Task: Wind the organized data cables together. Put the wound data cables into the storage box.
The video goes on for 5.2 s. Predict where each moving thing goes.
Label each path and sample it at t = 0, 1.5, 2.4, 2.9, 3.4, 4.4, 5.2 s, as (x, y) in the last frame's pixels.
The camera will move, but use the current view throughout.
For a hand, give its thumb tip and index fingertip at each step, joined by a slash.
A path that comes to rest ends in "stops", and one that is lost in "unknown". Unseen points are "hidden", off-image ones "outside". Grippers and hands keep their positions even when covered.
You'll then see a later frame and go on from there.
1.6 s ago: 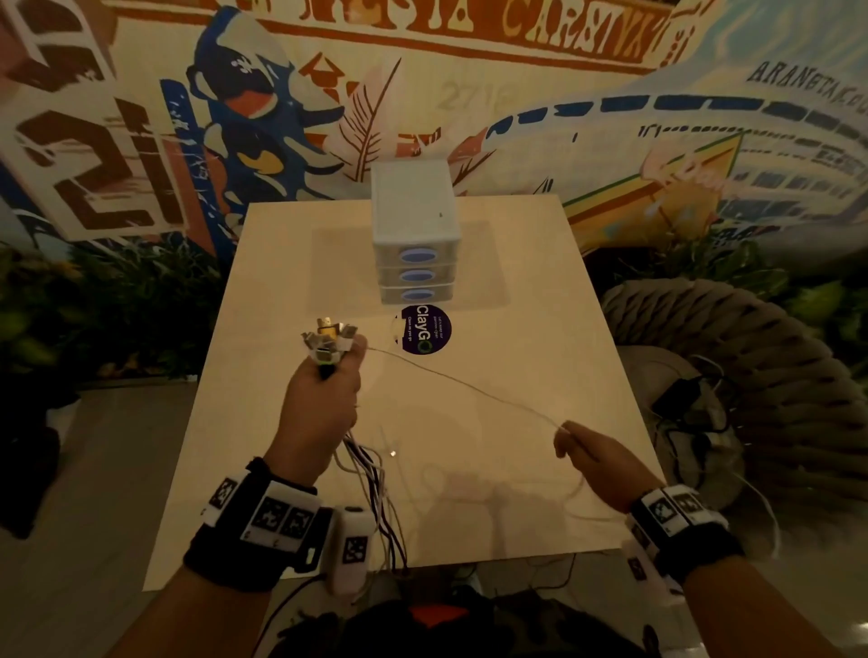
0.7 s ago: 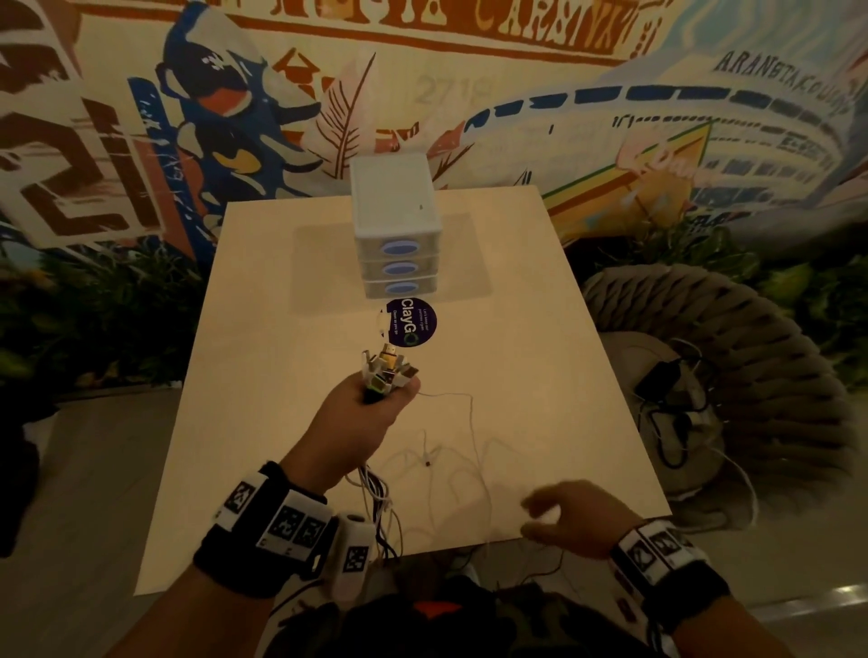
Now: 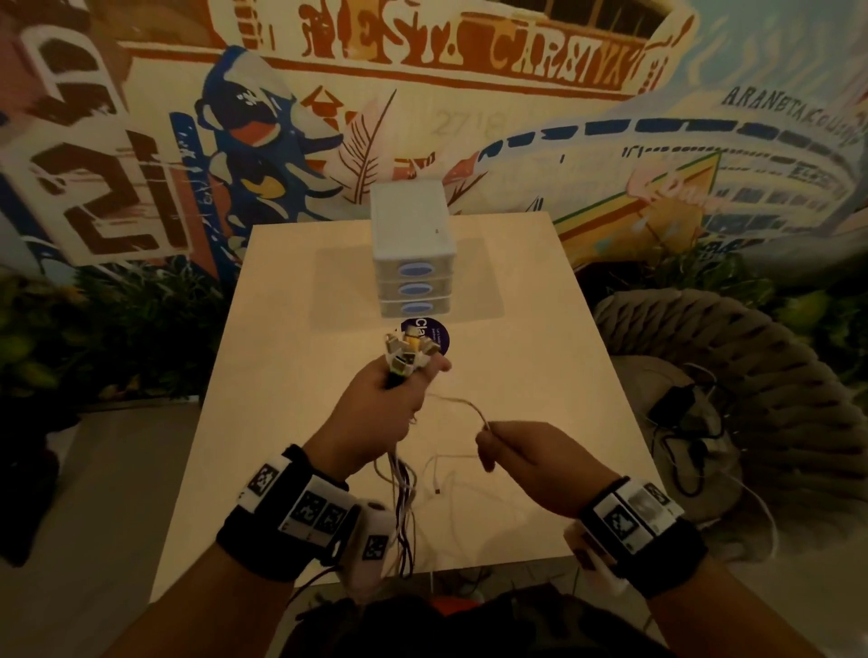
bundle of black and white data cables: (408, 364) (468, 334) (400, 375) (425, 397) (455, 391) (451, 405) (464, 352)
left hand: (431, 355)/(446, 369) (513, 320)/(522, 362) (369, 218)/(387, 254) (428, 250)/(436, 285) (476, 242)/(480, 292) (460, 329)/(465, 348) (448, 373)/(457, 346)
right hand: (482, 434)/(488, 467) (436, 438)/(428, 396) (481, 538)/(520, 567) (501, 571)/(517, 565) (415, 457)/(376, 430) (495, 397)/(517, 441) (476, 306)/(508, 357)

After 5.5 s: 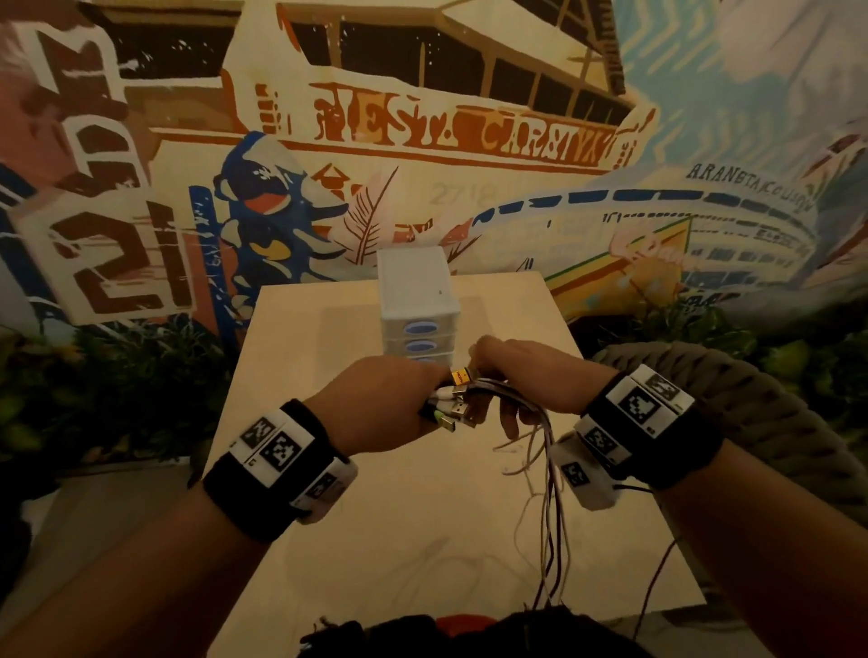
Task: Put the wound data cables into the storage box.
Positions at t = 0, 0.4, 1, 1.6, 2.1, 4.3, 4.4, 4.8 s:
bundle of black and white data cables: (468, 395) (459, 398) (464, 409) (478, 332) (456, 323) (457, 415) (457, 417) (460, 402)
left hand: (449, 406)/(454, 386) (457, 404)/(439, 402) (443, 403)/(434, 407) (490, 365)/(496, 339) (488, 305)/(510, 327) unknown
right hand: (468, 344)/(474, 403) (437, 439)/(446, 411) (453, 427)/(468, 425) (473, 368)/(497, 370) (457, 373)/(460, 364) (456, 419)/(473, 426) (457, 422)/(471, 430) (452, 407)/(478, 427)

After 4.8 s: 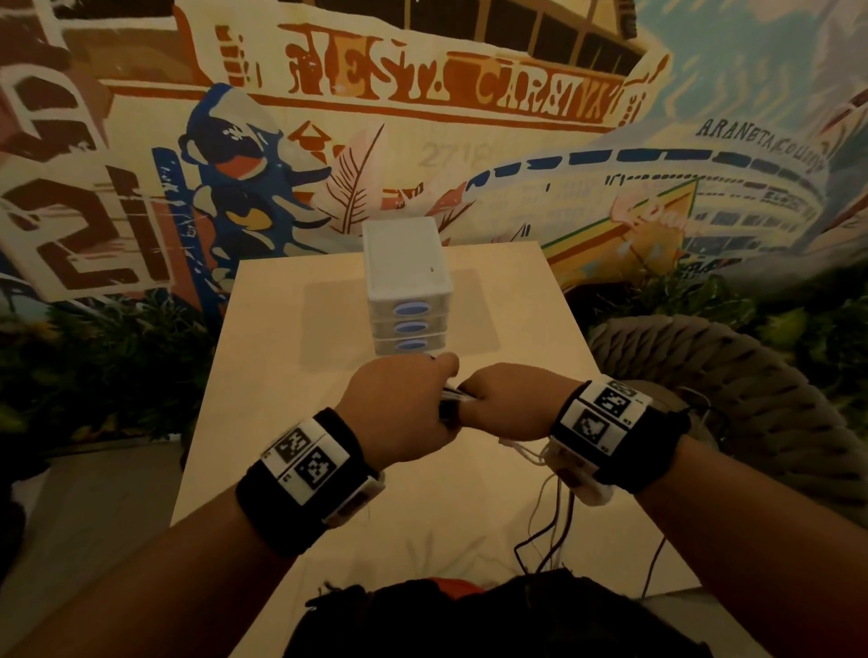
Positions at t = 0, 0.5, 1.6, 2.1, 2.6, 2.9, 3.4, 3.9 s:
bundle of black and white data cables: (453, 402) (451, 350) (416, 345) (453, 423) (432, 444) (438, 439) (462, 443) (463, 424)
left hand: (462, 410)/(454, 381) (495, 378)/(502, 349) (449, 342)/(456, 352) (448, 425)/(440, 426) (434, 450)/(426, 442) (440, 446)/(415, 437) (450, 447)/(431, 435) (458, 428)/(432, 422)
right hand: (445, 407)/(473, 428) (462, 379)/(468, 395) (491, 420)/(519, 452) (482, 416)/(513, 449) (461, 423)/(481, 458) (462, 418)/(477, 451) (424, 444)/(445, 445) (448, 443)/(454, 442)

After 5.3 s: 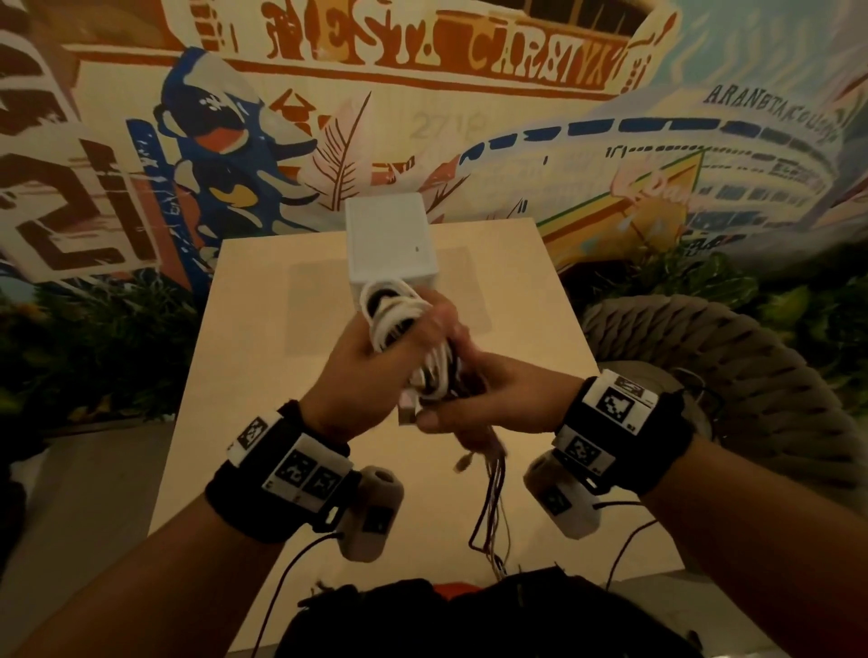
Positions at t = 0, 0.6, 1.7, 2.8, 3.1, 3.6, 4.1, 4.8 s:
bundle of black and white data cables: (407, 342) (417, 356) (479, 443) (436, 379) (425, 360) (395, 335) (416, 357) (440, 423)
left hand: (442, 310)/(449, 330) (450, 362)/(470, 340) (450, 424)/(439, 421) (432, 438)/(406, 309) (466, 413)/(462, 336) (435, 320)/(443, 324) (441, 378)/(427, 369) (442, 415)/(430, 404)
right hand: (420, 421)/(407, 389) (459, 380)/(461, 422) (438, 453)/(442, 453) (444, 411)/(463, 416) (441, 397)/(432, 396) (414, 400)/(411, 418) (453, 383)/(458, 422) (416, 395)/(442, 432)

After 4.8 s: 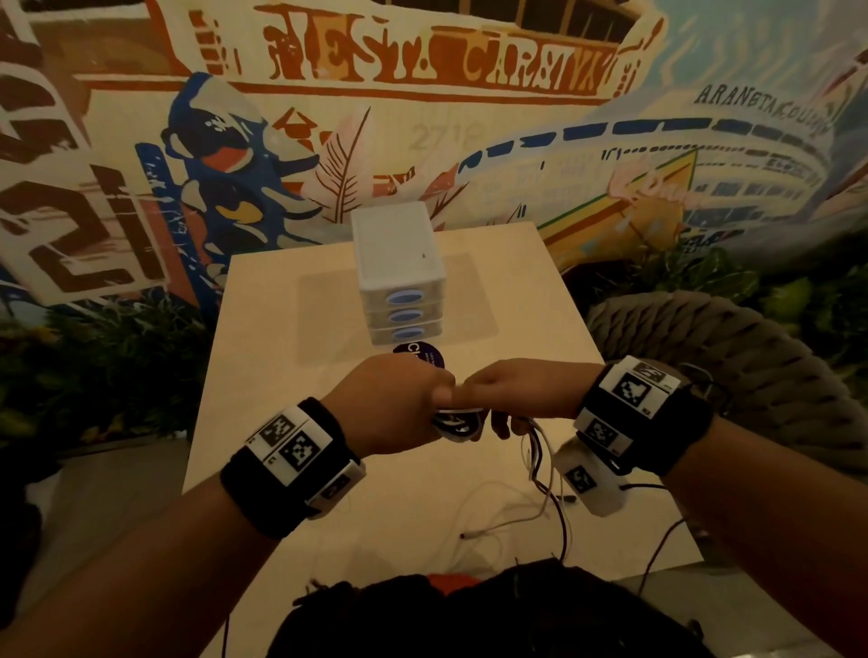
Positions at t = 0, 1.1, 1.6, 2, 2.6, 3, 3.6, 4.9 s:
bundle of black and white data cables: (458, 421) (450, 414) (457, 350) (433, 348) (418, 337) (447, 384) (459, 403) (426, 360)
left hand: (459, 413)/(446, 403) (433, 412)/(439, 401) (462, 412)/(449, 352) (478, 348)/(496, 323) (448, 358)/(457, 355) (450, 401)/(443, 391) (447, 410)/(435, 405) (484, 385)/(491, 320)
right hand: (435, 393)/(461, 429) (439, 441)/(460, 439) (463, 398)/(461, 399) (448, 414)/(415, 403) (470, 388)/(480, 421) (476, 382)/(475, 417) (435, 441)/(449, 434) (438, 403)/(421, 406)

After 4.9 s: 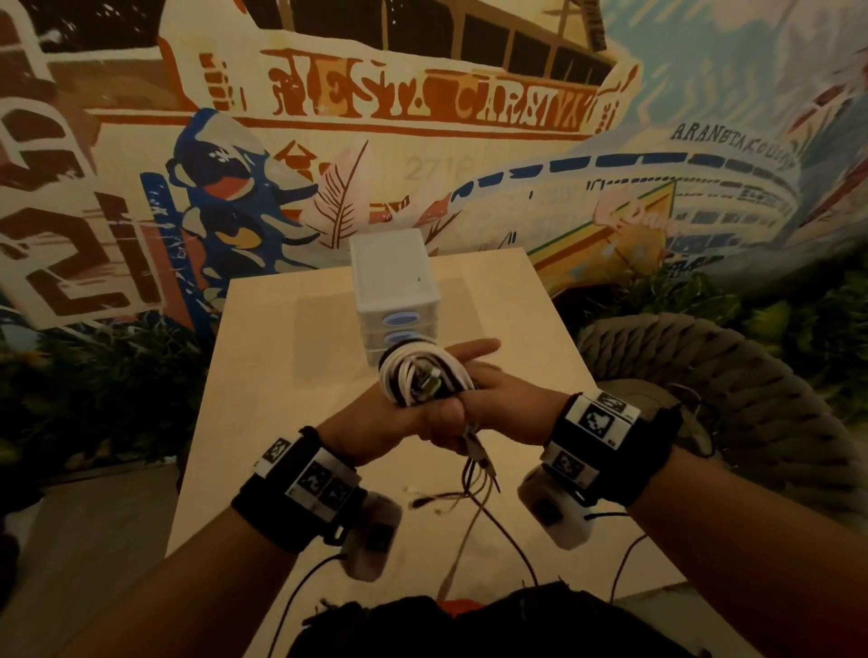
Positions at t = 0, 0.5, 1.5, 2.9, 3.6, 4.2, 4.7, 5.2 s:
bundle of black and white data cables: (425, 374) (373, 335) (451, 429) (446, 385) (469, 383) (453, 392) (426, 358) (399, 360)
left hand: (479, 396)/(485, 337) (416, 329)/(417, 331) (451, 442)/(446, 434) (445, 387)/(443, 349) (435, 394)/(438, 380) (466, 399)/(468, 338) (459, 355)/(470, 349) (433, 378)/(422, 385)
right hand: (436, 415)/(419, 419) (450, 421)/(476, 453) (458, 365)/(466, 457) (457, 431)/(454, 437) (474, 423)/(464, 425) (467, 433)/(426, 426) (435, 412)/(426, 427) (452, 407)/(466, 441)

